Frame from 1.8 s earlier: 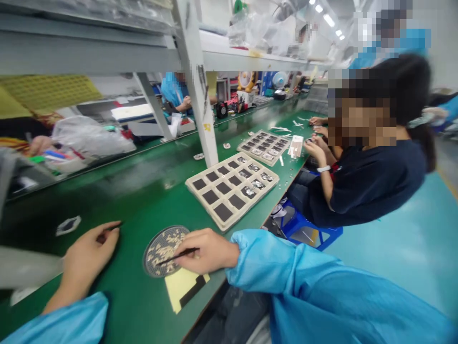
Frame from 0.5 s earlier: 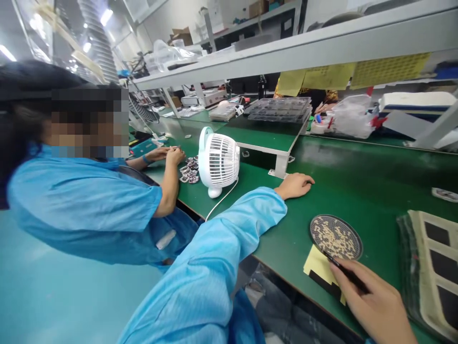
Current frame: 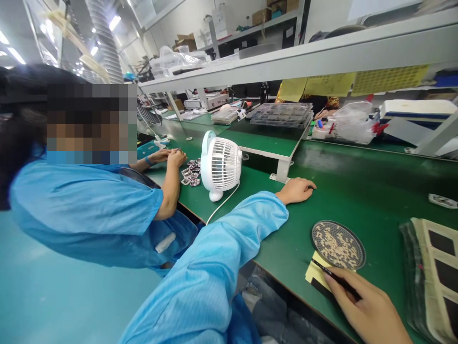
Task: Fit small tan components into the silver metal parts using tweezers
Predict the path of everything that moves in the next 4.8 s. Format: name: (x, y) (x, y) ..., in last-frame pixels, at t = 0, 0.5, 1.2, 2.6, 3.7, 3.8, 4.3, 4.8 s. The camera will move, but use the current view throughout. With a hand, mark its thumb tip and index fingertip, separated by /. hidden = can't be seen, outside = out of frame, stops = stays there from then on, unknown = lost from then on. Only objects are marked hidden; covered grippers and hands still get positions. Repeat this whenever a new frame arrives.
black tweezers: (338, 280) (336, 265) (350, 264) (368, 258) (389, 284) (388, 284) (418, 295) (397, 297)
white and silver housing: (443, 201) (443, 201) (443, 201) (398, 187) (327, 255) (328, 261) (326, 268) (326, 269)
left hand: (312, 191)/(316, 189) (314, 188)/(317, 187) (313, 185)/(312, 183) (414, 198)/(396, 189) (345, 261)/(343, 256) (344, 270)/(344, 265) (332, 274)/(345, 274) (331, 272)/(346, 273)
right hand: (327, 280)/(327, 274) (330, 265)/(327, 260) (342, 262)/(342, 258) (342, 270)/(357, 280) (349, 276)/(359, 281) (349, 275)/(358, 281) (370, 278)/(380, 283) (347, 275)/(357, 275)

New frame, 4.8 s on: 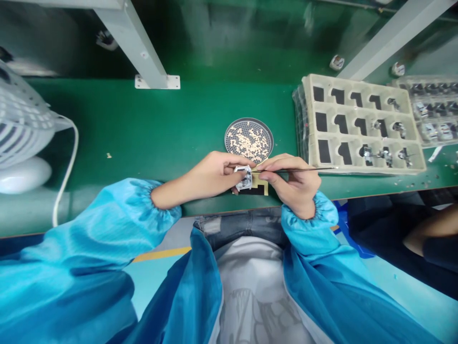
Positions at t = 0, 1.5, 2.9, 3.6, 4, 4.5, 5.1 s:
black tweezers: (295, 169) (303, 164) (292, 155) (275, 154) (271, 156) (277, 160) (287, 155)
white and silver housing: (243, 178) (249, 170) (233, 157) (237, 144) (241, 143) (243, 134) (250, 132)
small dark circuit board: (379, 126) (379, 126) (264, 162) (247, 152) (246, 151) (246, 151) (251, 154)
left hand: (248, 178)/(258, 170) (249, 167)/(254, 161) (247, 151)/(246, 145) (241, 147)/(248, 131) (238, 145)/(246, 131) (236, 142)/(243, 125) (238, 141)/(244, 127)
right hand: (259, 175)/(266, 170) (283, 177)/(283, 177) (266, 165)/(271, 162) (252, 152)/(257, 156) (249, 153)/(254, 159) (254, 152)/(258, 156) (257, 155)/(262, 158)

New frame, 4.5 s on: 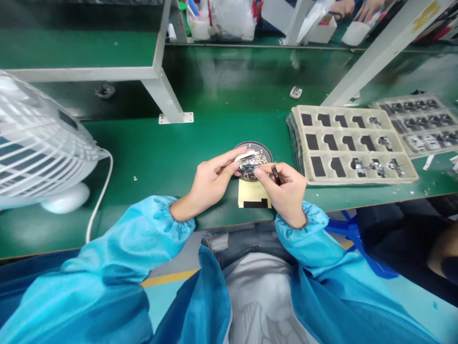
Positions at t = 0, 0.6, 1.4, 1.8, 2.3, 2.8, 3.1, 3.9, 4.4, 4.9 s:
black tweezers: (276, 176) (285, 171) (282, 165) (280, 166) (273, 170) (270, 172) (268, 172) (272, 175) (272, 172) (260, 173)
white and silver housing: (246, 161) (247, 161) (251, 169) (252, 170) (252, 176) (251, 174) (252, 173) (250, 176) (246, 172) (244, 173)
left hand: (241, 163)/(246, 149) (242, 162)/(247, 150) (252, 182)/(253, 158) (254, 181)/(252, 160) (256, 182)/(257, 166) (256, 181)/(257, 166) (256, 179)/(258, 166) (251, 178)/(254, 169) (247, 176)/(254, 165) (245, 176)/(252, 166)
right hand: (256, 170)/(260, 173) (259, 172)/(264, 174) (261, 168)/(262, 175) (257, 171)/(266, 166) (254, 177)/(259, 169) (254, 178)/(254, 169) (249, 181)/(251, 168) (248, 182)/(252, 173) (257, 175)/(255, 173) (254, 178)/(250, 172)

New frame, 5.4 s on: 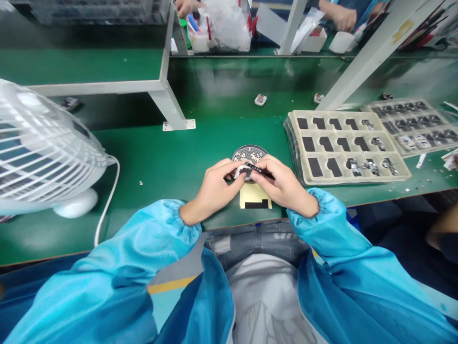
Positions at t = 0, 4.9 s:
black tweezers: (260, 171) (295, 169)
left hand: (243, 173)/(249, 166) (244, 106)/(236, 99)
right hand: (253, 175)/(252, 172) (285, 172)/(278, 175)

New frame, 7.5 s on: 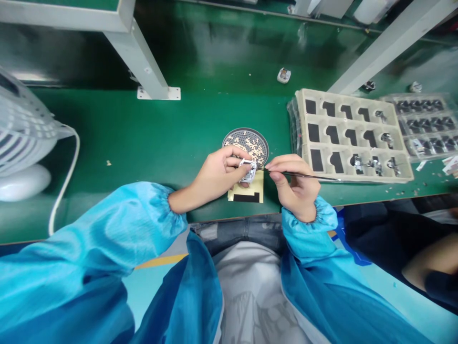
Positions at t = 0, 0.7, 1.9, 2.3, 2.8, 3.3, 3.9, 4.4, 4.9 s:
black tweezers: (297, 173) (328, 165) (370, 160) (285, 176) (307, 156) (284, 178) (286, 169) (287, 160) (277, 170)
white and silver housing: (247, 171) (251, 175) (248, 175) (248, 196) (239, 183) (241, 190) (240, 189) (240, 186) (247, 169)
small dark circuit board: (357, 164) (357, 164) (357, 161) (266, 173) (254, 164) (256, 166) (257, 165) (257, 160) (249, 165)
left hand: (255, 169)/(249, 160) (258, 167)/(253, 163) (251, 165)/(258, 163) (264, 184)/(261, 184) (254, 161)/(248, 171) (252, 169)/(251, 176) (253, 168)/(252, 173) (254, 159)/(251, 165) (246, 151)/(253, 155)
right hand: (272, 172)/(271, 172) (317, 161)/(298, 172) (359, 167)/(370, 163) (275, 184)/(272, 170) (295, 159)/(283, 170) (265, 183)/(264, 179) (279, 169)/(269, 179) (270, 160)/(271, 158) (256, 174)/(259, 179)

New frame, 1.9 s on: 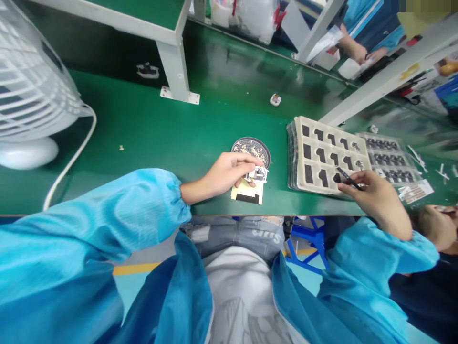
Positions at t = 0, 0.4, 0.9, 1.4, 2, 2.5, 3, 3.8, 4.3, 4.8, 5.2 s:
black tweezers: (349, 179) (287, 180) (306, 165) (287, 180) (289, 174) (289, 167) (280, 175) (281, 169) (287, 168) (280, 171) (277, 171)
white and silver housing: (258, 175) (254, 193) (247, 181) (247, 189) (246, 188) (247, 183) (255, 170) (261, 166) stops
small dark circuit board: (339, 179) (270, 176) (261, 167) (261, 170) (262, 169) (263, 165) (256, 168) (260, 165) (260, 167) stops
left hand: (259, 167)/(265, 167) (268, 185)/(265, 185) (263, 164)/(255, 173) (259, 172)/(255, 179) (259, 171)/(256, 176) (264, 162)/(258, 169) (258, 155)/(260, 160) (264, 170)/(266, 159) (265, 175)/(267, 158) (266, 178)/(270, 164) (265, 176)/(264, 165)
right hand: (341, 184)/(349, 181) (278, 186)/(276, 174) (297, 166)/(284, 175) (271, 183)/(269, 180) (284, 172)/(274, 181) (277, 165)/(274, 165) (262, 176)/(263, 182) (265, 172)/(263, 179) (266, 171)/(271, 169) (260, 175)/(266, 173) (258, 175)/(268, 176)

